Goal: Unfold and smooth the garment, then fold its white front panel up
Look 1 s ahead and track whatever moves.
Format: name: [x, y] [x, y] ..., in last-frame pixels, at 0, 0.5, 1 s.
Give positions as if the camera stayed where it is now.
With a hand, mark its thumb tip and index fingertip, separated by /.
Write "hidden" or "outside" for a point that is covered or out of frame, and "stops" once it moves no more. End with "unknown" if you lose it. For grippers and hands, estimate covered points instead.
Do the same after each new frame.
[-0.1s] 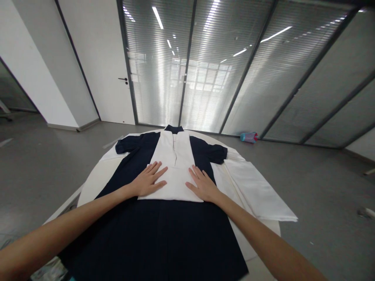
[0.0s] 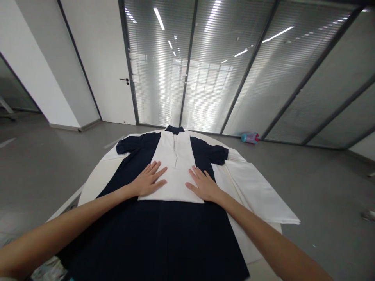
left hand: [165, 181]/[167, 168] [154, 167]/[153, 164] [155, 166]/[155, 161]
right hand: [186, 183]/[189, 170] [192, 172]/[192, 171] [190, 170]/[185, 164]

